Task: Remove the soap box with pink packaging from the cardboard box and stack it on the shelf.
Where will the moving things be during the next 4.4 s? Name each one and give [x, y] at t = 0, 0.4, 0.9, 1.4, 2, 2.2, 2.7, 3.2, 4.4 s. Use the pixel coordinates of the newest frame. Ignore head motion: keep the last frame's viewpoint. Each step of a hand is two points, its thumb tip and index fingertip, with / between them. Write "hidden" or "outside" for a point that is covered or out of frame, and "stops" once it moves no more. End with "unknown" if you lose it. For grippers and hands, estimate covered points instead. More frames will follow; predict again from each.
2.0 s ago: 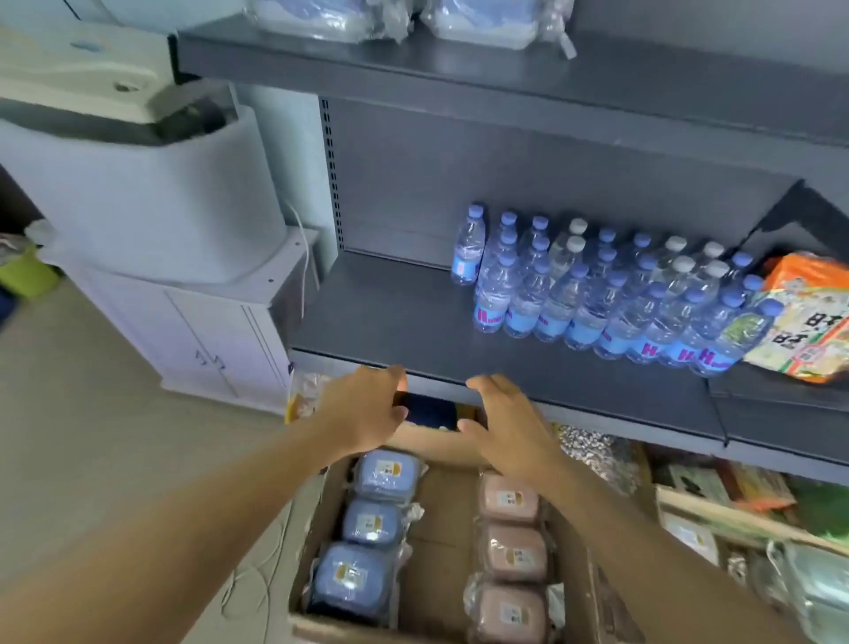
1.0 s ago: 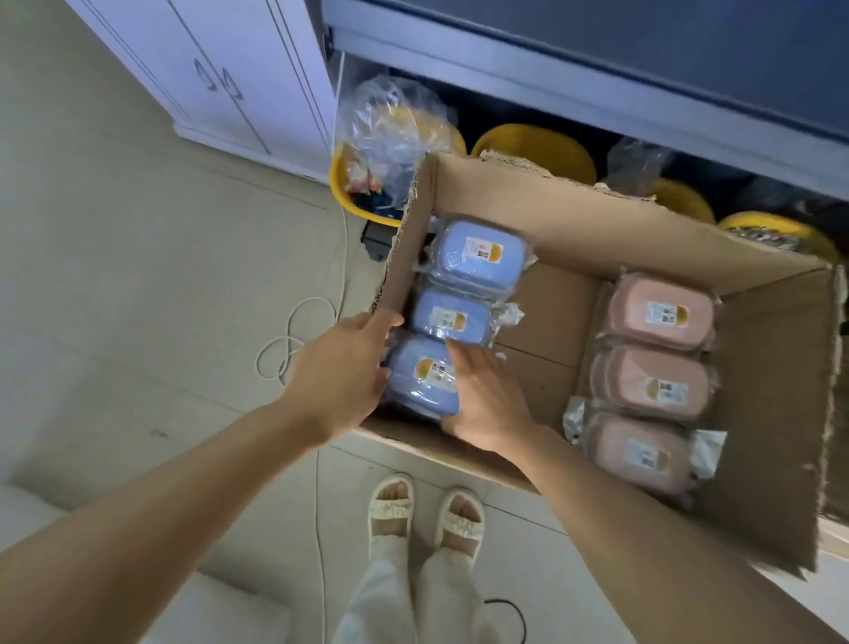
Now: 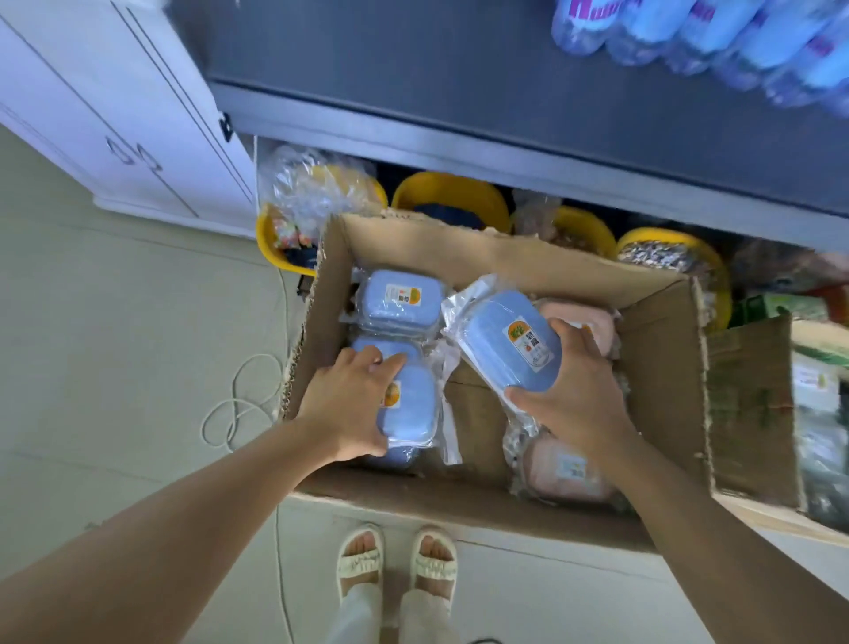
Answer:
blue soap box in clear wrap: [401, 402] [421, 116] hidden hidden hidden hidden hidden hidden hidden
left hand: [384, 437]/[404, 349] [377, 171]/outside unknown
right hand: [507, 386]/[547, 317] outside unknown

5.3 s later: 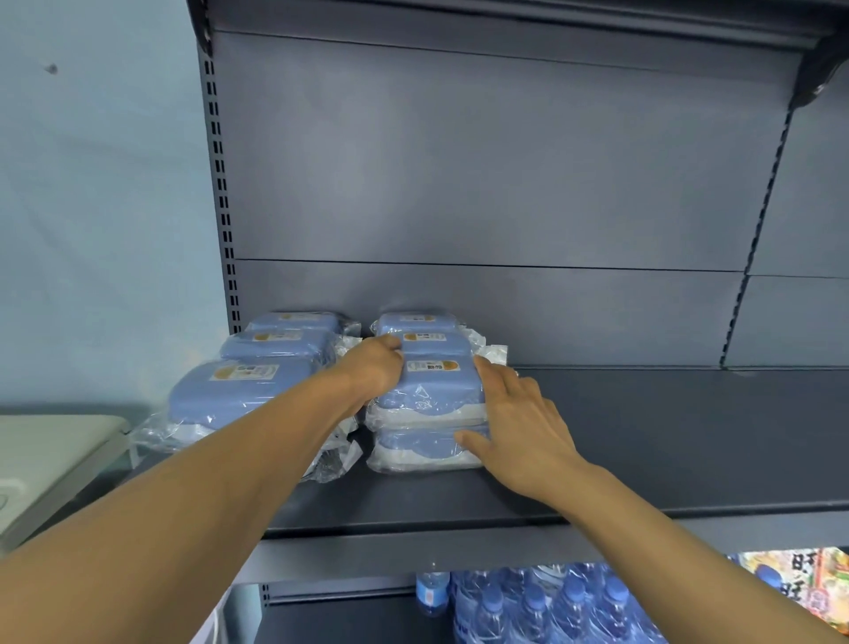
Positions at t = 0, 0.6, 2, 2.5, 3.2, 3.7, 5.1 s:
blue soap box in clear wrap: hidden hidden outside outside outside outside [538, 353]
blue soap box in clear wrap: hidden hidden outside outside outside outside [177, 503]
left hand: [393, 349]/[406, 345] [392, 413]/[395, 361] outside outside outside outside [156, 577]/[196, 392]
right hand: [451, 424]/[473, 346] [462, 394]/[476, 355] outside outside outside outside [540, 402]/[574, 310]

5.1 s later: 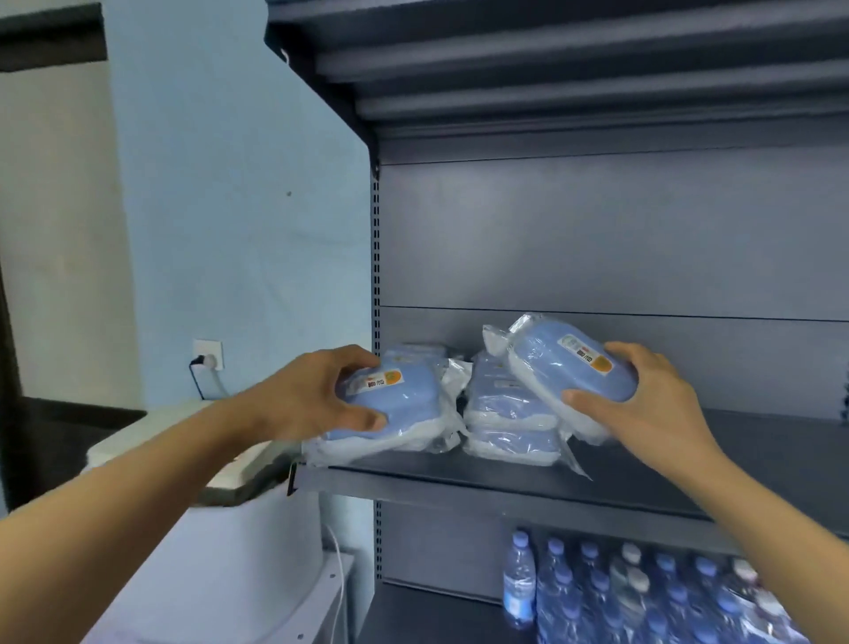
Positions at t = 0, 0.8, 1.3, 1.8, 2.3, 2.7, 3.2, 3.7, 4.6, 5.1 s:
blue soap box in clear wrap: [568, 368] [501, 328] [495, 338] [436, 335] [391, 324] [382, 351] [387, 360] stops
blue soap box in clear wrap: [389, 402] [405, 344] [406, 347] hidden hidden hidden [403, 336] stops
left hand: [384, 423]/[385, 370] [406, 350]/[414, 330] [407, 350]/[414, 316] [421, 341]/[435, 325] [390, 374]/[376, 320] [346, 388]/[333, 342] [374, 393]/[359, 354] [377, 386]/[361, 358] [364, 362]/[359, 365] [368, 339]/[359, 324]
right hand: [564, 395]/[596, 343] [500, 348]/[528, 314] [495, 361]/[525, 321] [480, 355]/[448, 291] [377, 321]/[417, 307] [378, 365]/[375, 333] [389, 395]/[414, 326] [398, 384]/[420, 335] [401, 357]/[425, 337] [436, 332]/[445, 321]

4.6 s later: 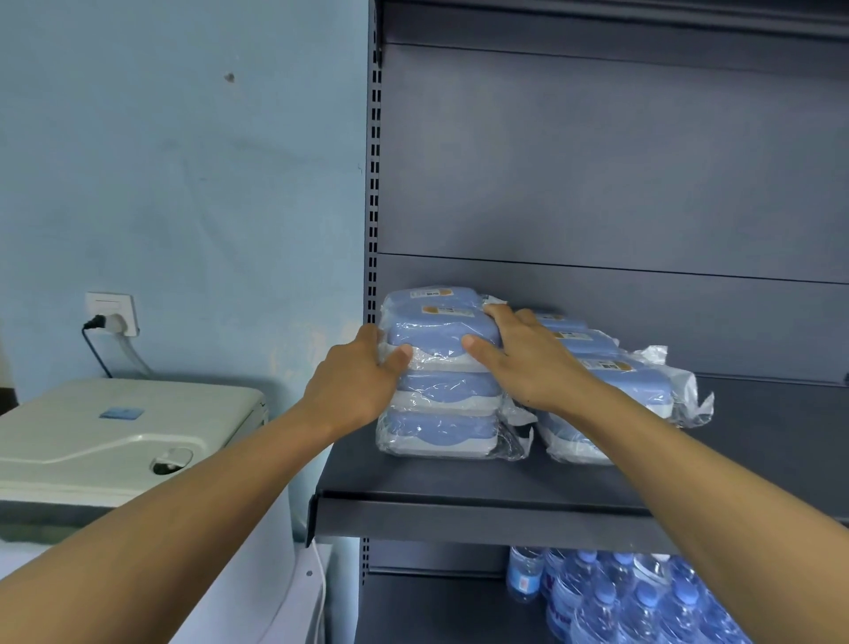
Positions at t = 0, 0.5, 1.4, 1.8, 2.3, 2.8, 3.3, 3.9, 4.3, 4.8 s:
blue soap box in clear wrap: [442, 336] [449, 339] [449, 339] [446, 338] [447, 335] [481, 350] stops
left hand: [406, 339]/[387, 341] [419, 305]/[388, 280] [419, 295]/[430, 297] [418, 294]/[428, 303] [421, 291]/[418, 296] [472, 399]/[472, 334] outside outside outside outside
right hand: [463, 331]/[482, 301] [510, 295]/[509, 279] [474, 300]/[465, 293] [482, 274]/[474, 274] [477, 308]/[478, 289] [585, 455]/[573, 390] outside outside outside outside

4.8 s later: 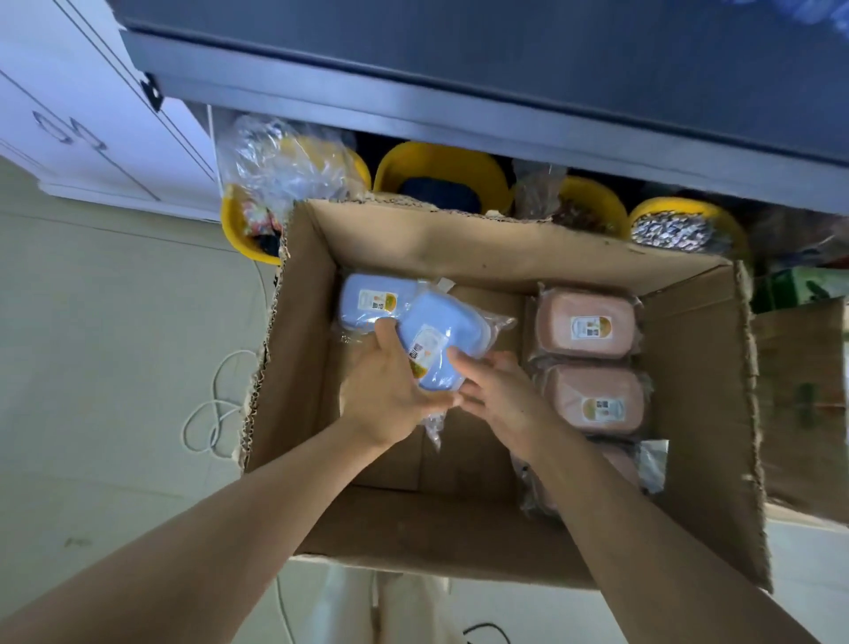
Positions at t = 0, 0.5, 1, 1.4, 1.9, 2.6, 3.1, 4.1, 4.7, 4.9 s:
blue soap box in clear wrap: [440, 340] [486, 360] [454, 398] [456, 385] [788, 248] hidden hidden hidden hidden hidden
blue soap box in clear wrap: [377, 303] [392, 305] [391, 316] [393, 322] [388, 180] hidden hidden hidden hidden hidden
left hand: [458, 394]/[405, 332] [375, 337]/[390, 278] [378, 341]/[386, 283] [394, 350]/[381, 287] [410, 255]/[360, 131] unknown
right hand: [441, 352]/[450, 354] [485, 337]/[492, 330] [443, 390]/[479, 350] [442, 412]/[482, 356] [736, 350]/[807, 174] unknown

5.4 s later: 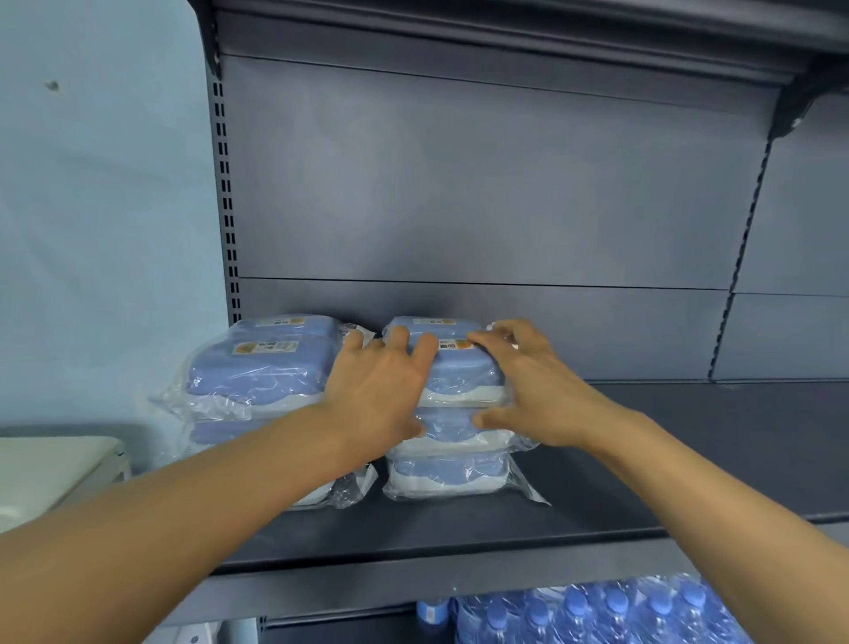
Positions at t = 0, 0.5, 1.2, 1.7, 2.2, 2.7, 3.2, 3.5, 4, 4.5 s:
blue soap box in clear wrap: [451, 372] [454, 371] [499, 403] hidden hidden hidden hidden hidden hidden hidden
left hand: [426, 413]/[428, 338] [422, 406]/[431, 341] [546, 589]/[527, 503] outside outside outside outside outside outside outside
right hand: [468, 417]/[463, 328] [475, 405]/[475, 330] [605, 581]/[587, 500] outside outside outside outside outside outside outside

